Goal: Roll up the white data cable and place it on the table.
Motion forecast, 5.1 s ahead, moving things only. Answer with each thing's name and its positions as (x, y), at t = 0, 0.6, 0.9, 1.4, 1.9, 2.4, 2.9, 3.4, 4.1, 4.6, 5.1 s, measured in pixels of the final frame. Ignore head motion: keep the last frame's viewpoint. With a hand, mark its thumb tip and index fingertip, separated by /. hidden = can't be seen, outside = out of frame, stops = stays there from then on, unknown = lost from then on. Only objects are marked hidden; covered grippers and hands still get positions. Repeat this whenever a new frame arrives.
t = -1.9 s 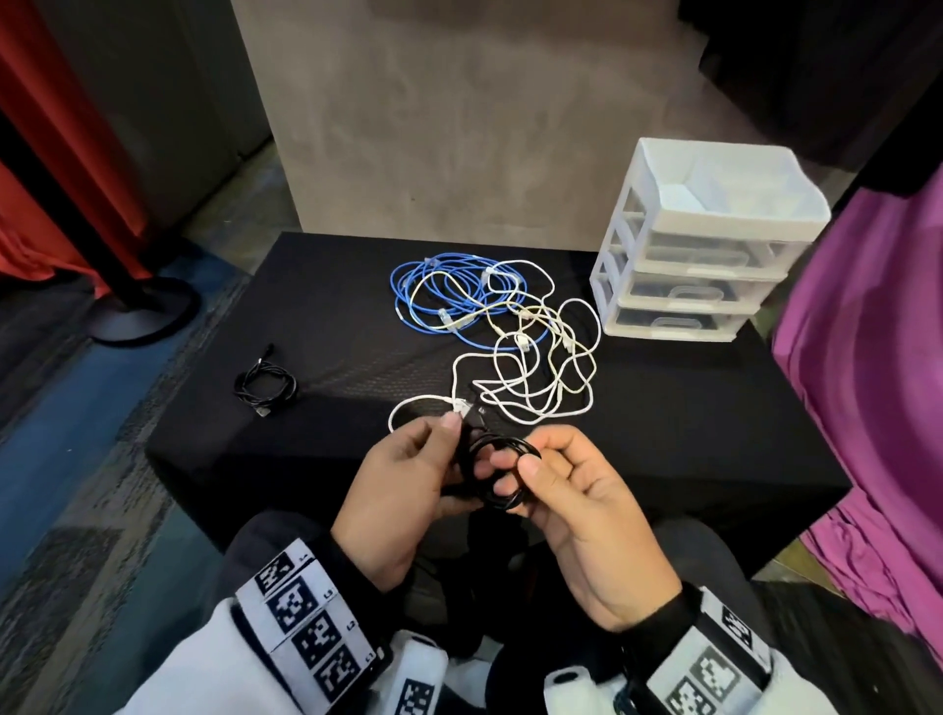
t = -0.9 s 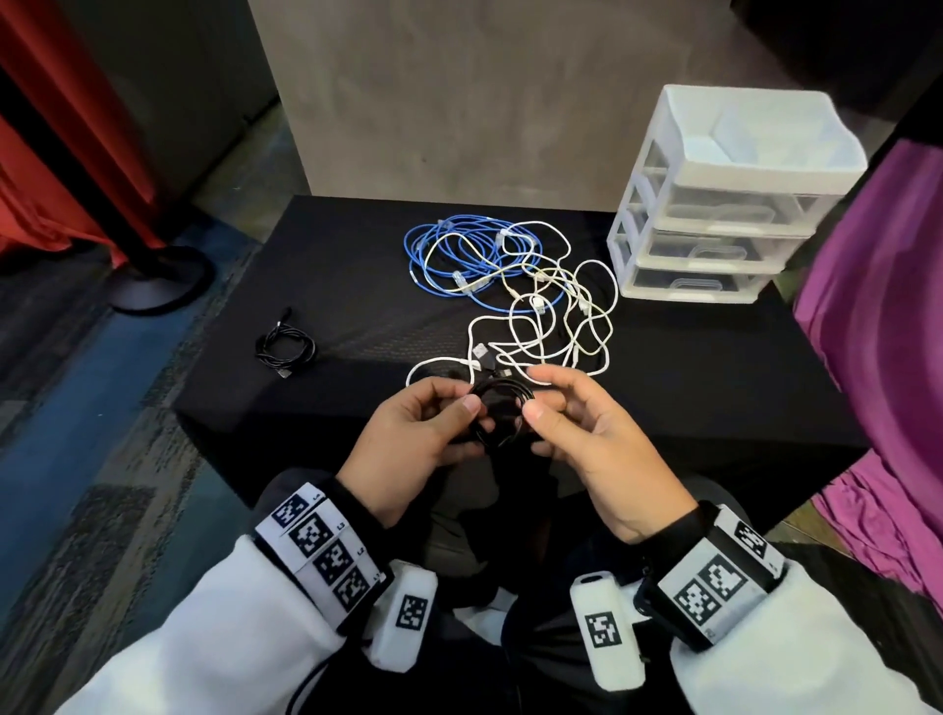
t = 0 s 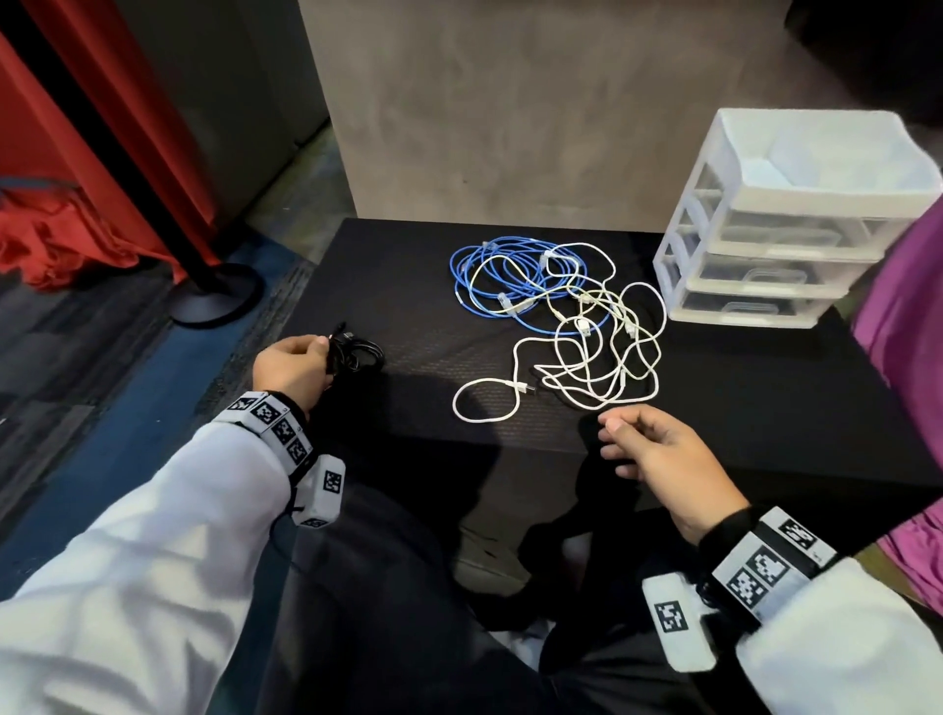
white data cable: (539, 372) (537, 370) (551, 373) (577, 368) (570, 370) (588, 426) (594, 459) (562, 444) (554, 457) (449, 289) (592, 293)
left hand: (323, 337)/(329, 342) (517, 448)/(516, 423) (506, 437)/(490, 436) (496, 401)/(496, 435) (474, 350)/(491, 381) (559, 423)/(585, 467) (589, 466)/(589, 487) (534, 420)/(527, 452) (537, 407)/(557, 454) (369, 287)/(379, 317) (452, 363)/(470, 389)
right hand: (612, 420)/(600, 421) (571, 420)/(573, 408) (590, 419)/(586, 400) (614, 362)/(598, 374) (618, 417)/(616, 442) (600, 430)/(611, 435) (586, 428)/(594, 435) (572, 417)/(573, 410) (572, 421)/(563, 412) (682, 404)/(682, 414) (815, 298)/(793, 305)

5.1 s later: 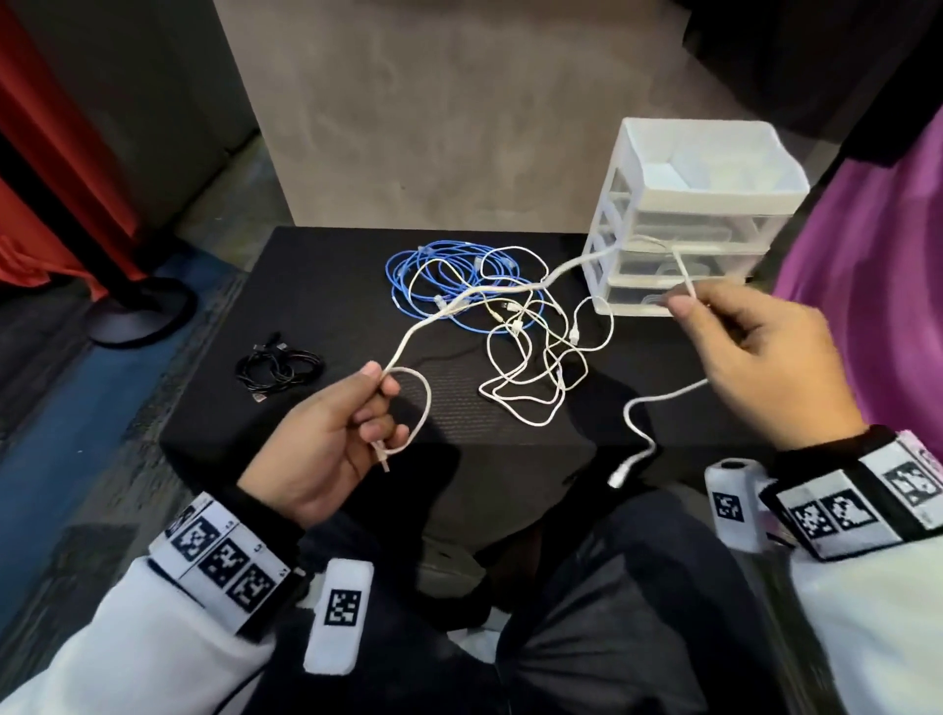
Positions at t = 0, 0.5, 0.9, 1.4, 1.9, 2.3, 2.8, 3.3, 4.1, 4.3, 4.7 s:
white data cable: (508, 290) (469, 411) (495, 457) (434, 400) (505, 435) (462, 413) (448, 446) (486, 433) (472, 419) (476, 421) (489, 421)
left hand: (378, 364)/(396, 389) (426, 374)/(448, 403) (482, 409)/(507, 445) (388, 325)/(409, 348) (485, 416)/(499, 462) (427, 370)/(439, 404) (443, 388)/(460, 411) (458, 411)/(473, 449) (434, 388)/(452, 422) (436, 392)/(459, 426) (453, 400)/(474, 437)
right hand: (692, 286)/(678, 293) (580, 373)/(577, 350) (531, 379)/(513, 413) (484, 485)/(464, 502) (510, 416)/(508, 444) (521, 410)/(504, 429) (476, 502)/(494, 523) (530, 409)/(521, 424) (515, 422)/(495, 444) (516, 404)/(472, 427) (504, 424)/(487, 406)

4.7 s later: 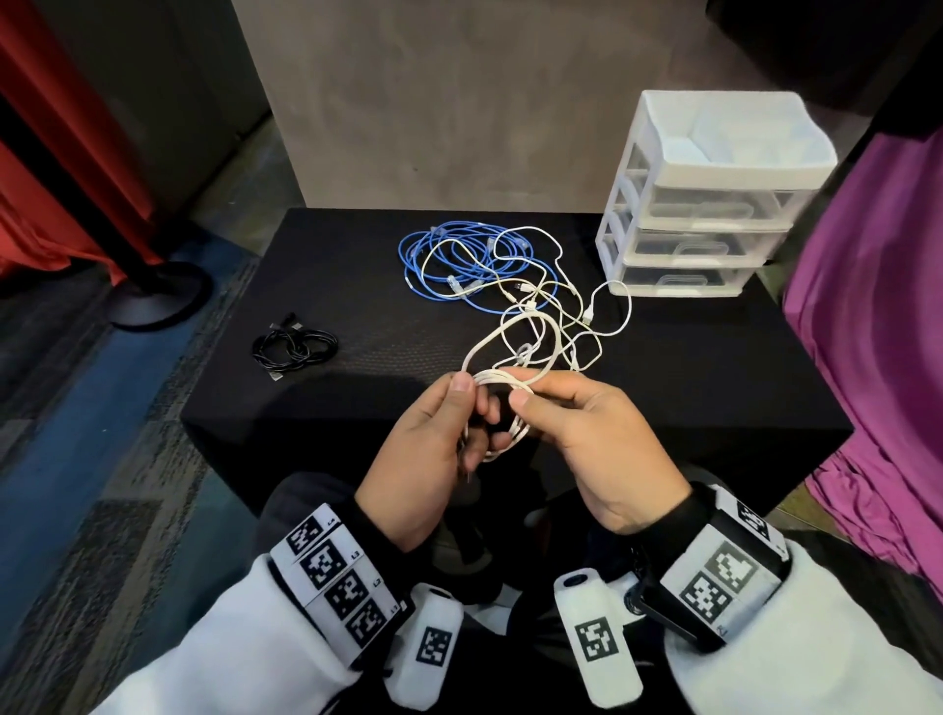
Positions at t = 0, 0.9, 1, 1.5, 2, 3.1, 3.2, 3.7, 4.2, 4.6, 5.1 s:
white data cable: (504, 395) (497, 399) (490, 392) (437, 371) (483, 367) (498, 397) (506, 406) (513, 416) (510, 409) (514, 428) (506, 431)
left hand: (468, 374)/(489, 410) (471, 375)/(489, 410) (457, 363)/(480, 395) (386, 329)/(403, 369) (437, 345)/(459, 364) (470, 353)/(492, 384) (483, 358)/(508, 389) (489, 370)/(505, 412) (485, 376)/(506, 407) (487, 401)/(502, 409) (501, 409)/(508, 410)
right hand: (519, 398)/(501, 381) (507, 410)/(499, 373) (493, 414)/(501, 371) (580, 402)/(574, 408) (529, 385)/(542, 380) (497, 404)/(499, 353) (495, 406)/(493, 370) (606, 307)/(616, 314) (500, 420)/(507, 413) (533, 402)/(506, 388) (517, 395)/(493, 412)

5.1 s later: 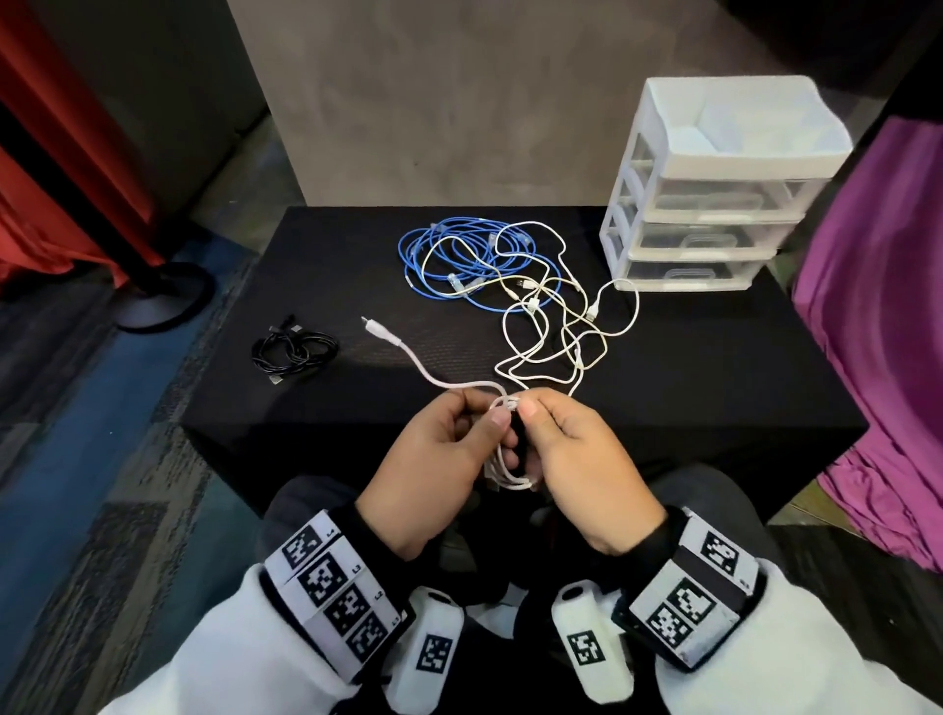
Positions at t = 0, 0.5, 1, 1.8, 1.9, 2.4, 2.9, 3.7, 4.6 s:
white data cable: (508, 436) (508, 442) (498, 460) (486, 430) (496, 423) (498, 427) (493, 421) (521, 395) (519, 420)
left hand: (503, 415)/(510, 416) (486, 405)/(503, 432) (478, 406)/(489, 447) (481, 394)/(488, 418) (496, 398)/(504, 418) (499, 391)/(497, 417) (476, 375)/(490, 413) (509, 383)/(506, 393) (504, 383)/(505, 411)
right hand: (519, 399)/(495, 417) (528, 394)/(511, 402) (508, 452)/(484, 415) (497, 455)/(489, 439) (494, 457)/(487, 446) (538, 414)/(534, 433) (541, 424)/(525, 413) (550, 400)/(556, 377) (522, 448)/(509, 367)

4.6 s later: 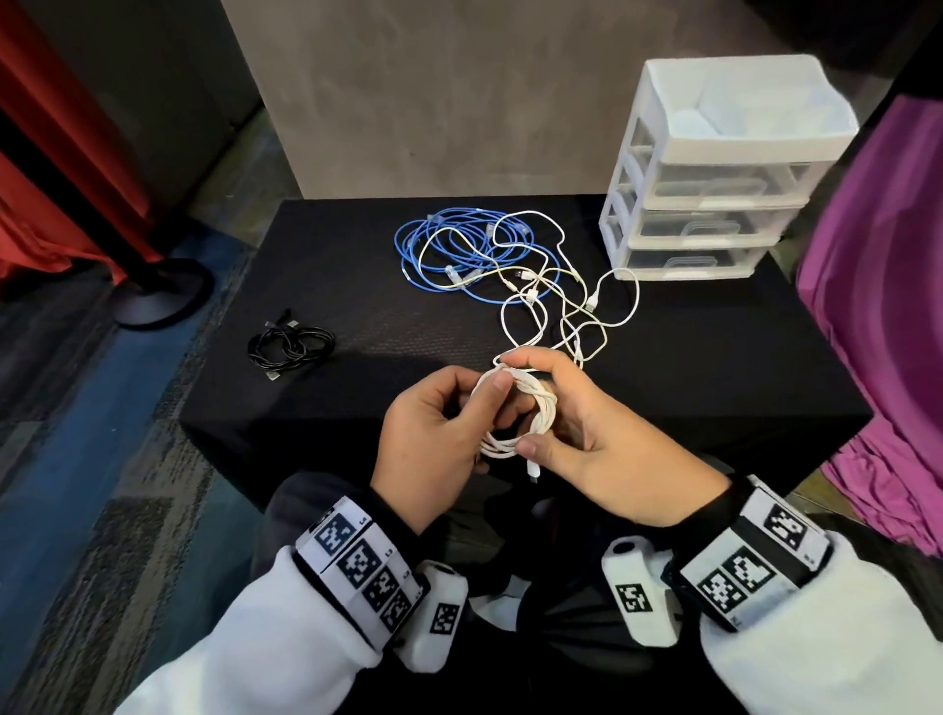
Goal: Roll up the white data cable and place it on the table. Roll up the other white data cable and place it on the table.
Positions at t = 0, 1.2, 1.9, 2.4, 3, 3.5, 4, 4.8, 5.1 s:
white data cable: (514, 413) (300, 310) stops
white data cable: (539, 311) (534, 320) (520, 351) (422, 324) (335, 260) (482, 303) (456, 309) (565, 394) (599, 345)
thin off-white cable: (536, 279) (536, 279) (557, 304) (582, 297) (573, 294) (530, 292) stops
left hand: (500, 376)/(501, 404) (287, 295)/(285, 306) (504, 354)/(519, 374) (303, 316)/(325, 322) (128, 235)/(161, 238) (392, 285)/(429, 313) (319, 310)/(348, 321) (468, 375)/(483, 330) (475, 368)/(483, 409)
right hand: (520, 441)/(505, 359) (531, 401)/(529, 380) (527, 379)/(529, 384) (698, 234)/(706, 238) (682, 218)/(685, 214) (452, 382)/(453, 302) (584, 161)/(571, 172) (560, 347)/(540, 368) (654, 264)/(649, 235)

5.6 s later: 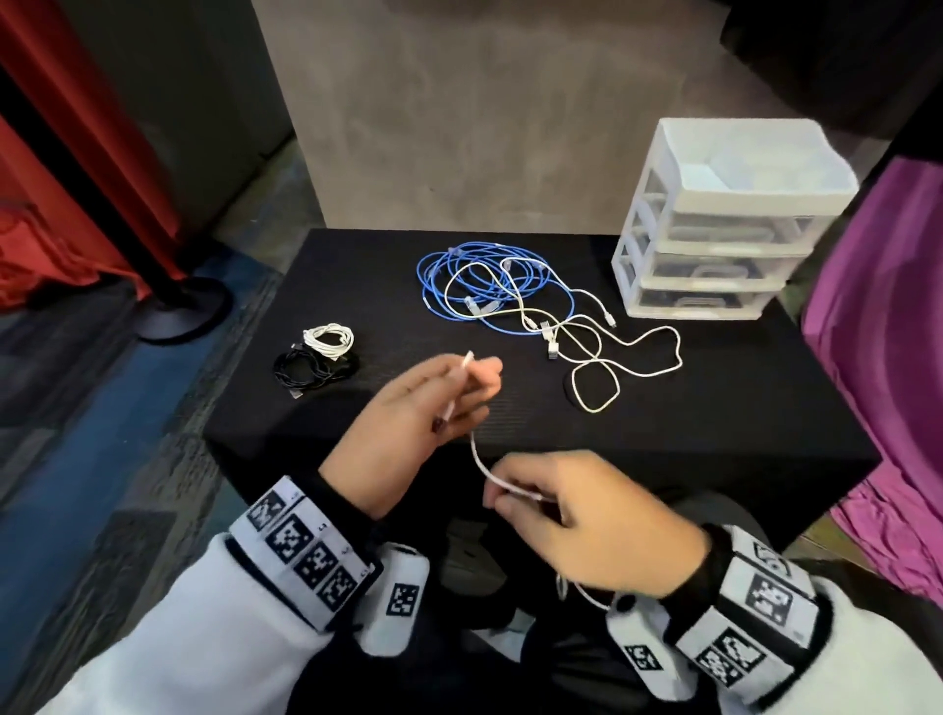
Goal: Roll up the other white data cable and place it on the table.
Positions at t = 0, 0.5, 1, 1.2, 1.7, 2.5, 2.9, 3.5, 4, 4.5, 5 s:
white data cable: (494, 475) (567, 435) (535, 452) (540, 458) (511, 487) (472, 431) (470, 440) (474, 473) (502, 449) (457, 421) (525, 452)
left hand: (465, 376)/(490, 384) (526, 435)/(551, 438) (503, 430)/(505, 436) (505, 451)/(510, 437) (507, 431)/(511, 475) (455, 388)/(480, 399) (433, 375)/(451, 378) (455, 427)/(458, 451) (479, 441)/(499, 475) (437, 386)/(460, 393) (515, 453)/(529, 485)
right hand: (500, 501)/(499, 510) (549, 420)/(553, 421) (530, 427)/(542, 428) (531, 427)/(547, 434) (517, 450)/(530, 450) (513, 479)/(515, 510) (492, 524)/(504, 532) (516, 464)/(501, 472) (520, 434)/(519, 443) (494, 494)/(481, 513) (531, 442)/(538, 452)

